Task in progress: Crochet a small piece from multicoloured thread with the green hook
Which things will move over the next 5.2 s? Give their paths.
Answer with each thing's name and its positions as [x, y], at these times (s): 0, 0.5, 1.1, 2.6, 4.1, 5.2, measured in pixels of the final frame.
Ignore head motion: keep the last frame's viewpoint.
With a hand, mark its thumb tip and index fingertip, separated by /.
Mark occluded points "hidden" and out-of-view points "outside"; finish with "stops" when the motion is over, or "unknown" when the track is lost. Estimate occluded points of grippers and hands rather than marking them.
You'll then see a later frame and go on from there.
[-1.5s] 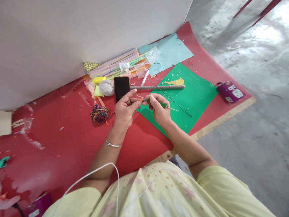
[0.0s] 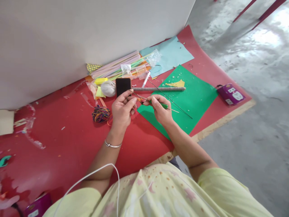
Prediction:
green crochet hook: [161, 105] [161, 106] [161, 106] [156, 110] stops
left hand: [138, 98]/[133, 91] [137, 98]/[132, 91] [137, 97]/[132, 92] [137, 97]/[130, 91] [143, 103]/[137, 90] [143, 105]/[136, 87]
right hand: [152, 99]/[148, 100] [149, 100]/[146, 102] [149, 101]/[146, 103] [143, 108]/[140, 105] [143, 107]/[142, 105] [143, 105]/[143, 107]

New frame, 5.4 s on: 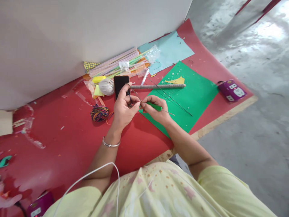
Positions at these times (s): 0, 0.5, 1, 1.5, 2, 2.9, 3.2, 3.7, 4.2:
green crochet hook: [155, 107] [157, 106] [157, 106] [153, 105] [152, 105] [155, 93] [155, 94] [155, 95] [152, 101]
left hand: [143, 104]/[132, 84] [142, 106]/[132, 83] [140, 102]/[128, 83] [137, 100]/[125, 85] [138, 100]/[122, 84] [139, 106]/[132, 88] [140, 107]/[133, 89] [139, 106]/[132, 87] [138, 107]/[131, 86]
right hand: [140, 105]/[142, 105] [141, 105]/[142, 106] [144, 101]/[143, 103] [144, 100]/[144, 104] [143, 101]/[141, 102] [155, 89]/[147, 99] [154, 91]/[146, 99] [152, 92]/[145, 97] [144, 100]/[141, 101]

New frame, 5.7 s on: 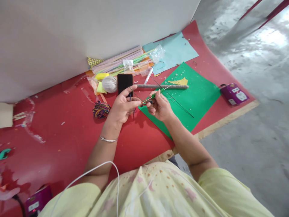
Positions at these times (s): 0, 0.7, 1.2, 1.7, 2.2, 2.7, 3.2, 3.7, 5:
green crochet hook: [155, 95] [160, 93] [164, 95] [164, 95] [164, 95] [164, 96] [165, 95] [167, 95] [161, 102]
multicoloured crochet piece: [144, 103] [144, 101] [144, 99] [145, 100] [145, 100] [145, 99] [146, 99] [143, 97] [142, 98]
left hand: [142, 104]/[138, 87] [141, 102]/[136, 87] [142, 100]/[134, 86] [142, 100]/[134, 86] [142, 100]/[134, 86] [142, 100]/[134, 86] [145, 101]/[136, 84] [140, 98]/[132, 85] [138, 97]/[130, 84]
right hand: [158, 86]/[150, 96] [160, 89]/[152, 95] [159, 94]/[153, 96] [160, 94]/[153, 96] [159, 94]/[153, 96] [159, 94]/[153, 96] [160, 93]/[152, 95] [162, 93]/[153, 92] [151, 98]/[147, 98]

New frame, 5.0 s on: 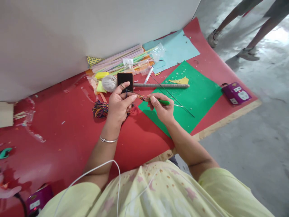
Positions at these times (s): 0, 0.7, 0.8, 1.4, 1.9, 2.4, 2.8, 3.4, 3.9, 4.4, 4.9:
green crochet hook: [162, 102] [156, 110] [156, 110] [159, 101] [160, 100] [159, 103] stops
right hand: [151, 98]/[147, 98] [143, 108]/[140, 102] [144, 107]/[140, 101] [151, 98]/[146, 96] [152, 97]/[148, 96] [149, 101]/[145, 97] [147, 104]/[143, 99] [148, 105]/[144, 99] [152, 98]/[147, 96] [151, 99]/[147, 96] [148, 102]/[144, 97]

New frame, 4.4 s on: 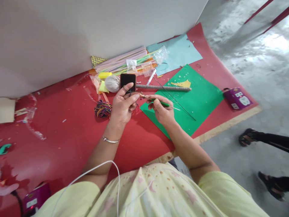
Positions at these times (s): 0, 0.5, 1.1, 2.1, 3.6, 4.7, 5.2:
green crochet hook: [161, 104] [161, 105] [160, 103] [156, 113] [162, 105] [159, 114] [167, 105]
multicoloured crochet piece: [144, 96] [144, 95] [143, 95] [138, 107] [142, 103] [141, 104] [146, 107]
left hand: [140, 97]/[134, 83] [141, 97]/[132, 83] [142, 98]/[130, 84] [139, 113]/[123, 96] [138, 102]/[123, 86] [137, 102]/[122, 84] unknown
right hand: [154, 101]/[150, 97] [151, 104]/[147, 98] [153, 101]/[148, 98] [158, 109]/[149, 107] [156, 101]/[150, 99] [147, 109]/[143, 103] [159, 100]/[152, 98]

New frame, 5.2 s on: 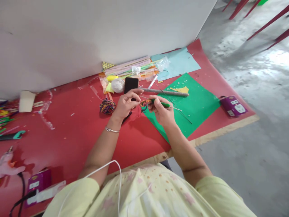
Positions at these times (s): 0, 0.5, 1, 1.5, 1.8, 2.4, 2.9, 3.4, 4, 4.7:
green crochet hook: [162, 104] [162, 103] [166, 100] [161, 105] [160, 106] [157, 106] [155, 109] [158, 103] stops
multicoloured crochet piece: [144, 105] [145, 105] [150, 102] [149, 103] [147, 103] [143, 105] [144, 106] [142, 106] [142, 108] [139, 110]
right hand: [155, 99]/[149, 98] [155, 99]/[150, 97] [161, 94]/[155, 94] [152, 101]/[148, 98] [150, 103]/[147, 99] [150, 103]/[145, 100] [146, 109]/[145, 100] [159, 98]/[147, 100] [159, 96]/[148, 102] [158, 98]/[149, 104]

